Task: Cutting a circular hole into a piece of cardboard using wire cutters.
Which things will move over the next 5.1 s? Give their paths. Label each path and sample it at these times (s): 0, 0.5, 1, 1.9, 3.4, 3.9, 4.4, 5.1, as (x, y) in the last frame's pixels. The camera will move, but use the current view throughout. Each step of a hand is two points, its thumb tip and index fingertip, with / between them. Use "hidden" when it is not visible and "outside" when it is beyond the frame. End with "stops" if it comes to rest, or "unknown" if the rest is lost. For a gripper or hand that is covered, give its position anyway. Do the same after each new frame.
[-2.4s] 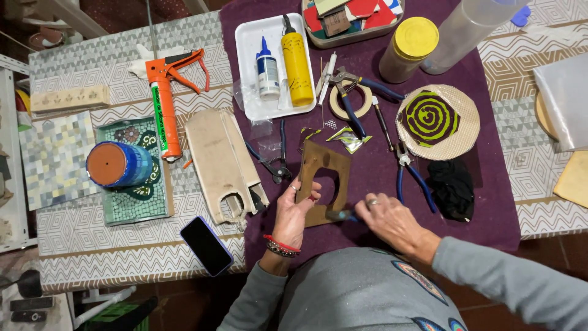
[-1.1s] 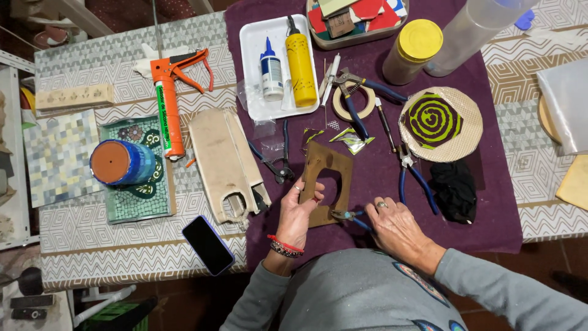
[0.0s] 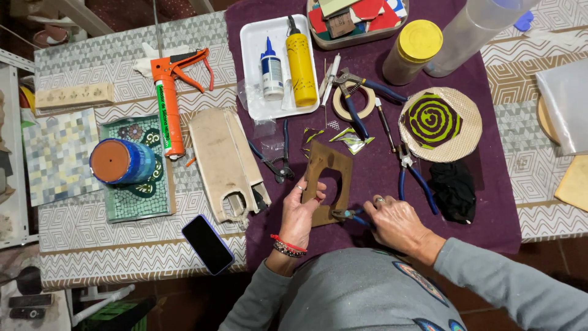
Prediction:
right hand: (379, 222)/(373, 208) (371, 233)/(372, 217) (367, 234)/(368, 238) (377, 207)/(365, 200) (374, 230)/(372, 217) (367, 227)/(376, 226) (375, 210)/(372, 207) (362, 230)/(377, 236)

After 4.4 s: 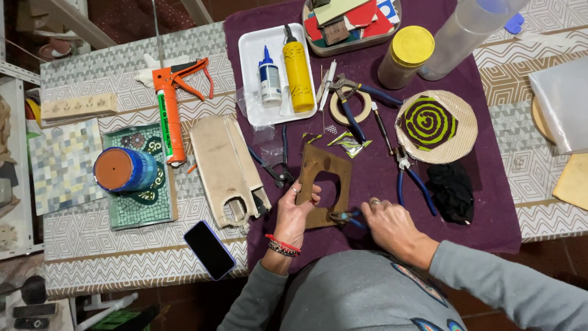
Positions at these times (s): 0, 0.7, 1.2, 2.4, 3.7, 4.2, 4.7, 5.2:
right hand: (375, 212)/(372, 210) (363, 232)/(377, 238) (376, 213)/(367, 202) (375, 216)/(370, 211) (375, 214)/(367, 201) (376, 210)/(370, 201) stops

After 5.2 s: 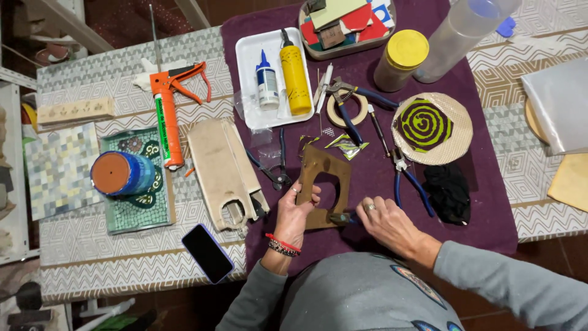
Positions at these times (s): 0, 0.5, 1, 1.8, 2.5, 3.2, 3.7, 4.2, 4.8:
left hand: (313, 207)/(311, 176) (315, 207)/(315, 177) (315, 209)/(315, 176) (313, 208)/(316, 179) (315, 207)/(316, 176) (319, 214)/(321, 177) (321, 216)/(325, 180) stops
right hand: (374, 210)/(365, 201) (360, 225)/(362, 246) (360, 225)/(366, 241) (376, 214)/(372, 206) (373, 239)/(377, 219) (373, 240)/(377, 221) (375, 241)/(378, 221) (376, 238)/(380, 223) (378, 215)/(381, 215)

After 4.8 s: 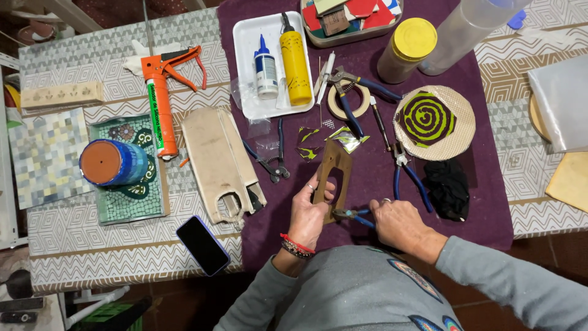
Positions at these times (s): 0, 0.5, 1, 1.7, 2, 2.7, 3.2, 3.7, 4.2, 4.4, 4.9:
brown board with oval hole: (332, 181) (331, 181) (331, 181) (335, 182) (337, 182) (345, 181) stops
blue-handled wire cutters: (356, 215) (356, 215) (355, 213) (359, 216) (362, 219) (364, 221) (360, 217) (361, 223) stops
left hand: (325, 212)/(325, 171) (324, 211)/(326, 172) (323, 210)/(323, 172) (327, 214)/(327, 174) (329, 214)/(330, 172) (335, 210)/(340, 167) (329, 208)/(332, 170) (326, 209)/(329, 169) (328, 208)/(333, 167) (332, 207)/(338, 166) (324, 207)/(329, 167)
right hand: (378, 209)/(381, 209) (377, 207)/(380, 208) (379, 206)/(382, 203) (381, 222)/(382, 216) (372, 239)/(382, 234) (372, 232)/(376, 238) (387, 212)/(383, 206) (376, 243)/(381, 232) (368, 233)/(372, 247) (371, 230)/(378, 244) (366, 228)/(378, 237)

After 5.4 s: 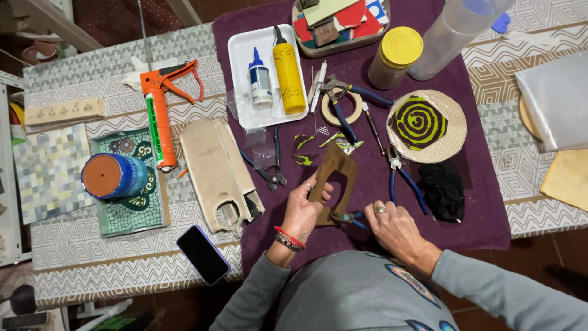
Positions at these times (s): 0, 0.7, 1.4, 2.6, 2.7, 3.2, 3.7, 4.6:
brown board with oval hole: (334, 185) (320, 192) (328, 206) (326, 198) (328, 189) (325, 199) (330, 200) (338, 201)
blue-handled wire cutters: (353, 219) (408, 193) (415, 186) (376, 158) (373, 154) (387, 176) (349, 207) (358, 206)
left hand: (318, 210)/(322, 171) (291, 213)/(285, 181) (284, 216)/(277, 197) (281, 207)/(283, 194) (306, 210)/(302, 193) (305, 194)/(304, 194) (319, 222)/(325, 200) (327, 229)/(328, 197)
right hand: (380, 214)/(376, 205) (388, 209)/(390, 211) (387, 209)/(392, 205) (366, 173)/(361, 177) (362, 168)/(358, 173) (377, 192)/(379, 194) (369, 226)/(370, 200) (384, 223)/(377, 191)

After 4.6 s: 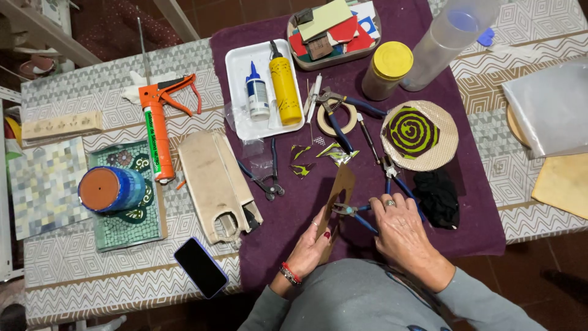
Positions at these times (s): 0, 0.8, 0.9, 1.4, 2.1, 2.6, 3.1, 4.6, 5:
blue-handled wire cutters: (356, 213) (360, 216) (359, 215) (361, 216) (359, 213) (360, 212) (366, 220) (356, 174) (353, 200)
left hand: (326, 237)/(326, 205) (328, 236)/(336, 216) (328, 235)/(335, 218) (329, 236)/(335, 219) (327, 235)/(333, 224) (328, 235)/(333, 225) (327, 233)/(328, 231) (324, 213)/(313, 210) (322, 219)/(321, 216)
right hand: (382, 229)/(374, 198) (385, 229)/(381, 200) (387, 228)/(383, 204) (384, 236)/(386, 215) (380, 229)/(385, 209) (381, 221)/(388, 209) (384, 238)/(384, 224) (348, 188)/(344, 182) (371, 211)/(369, 198)

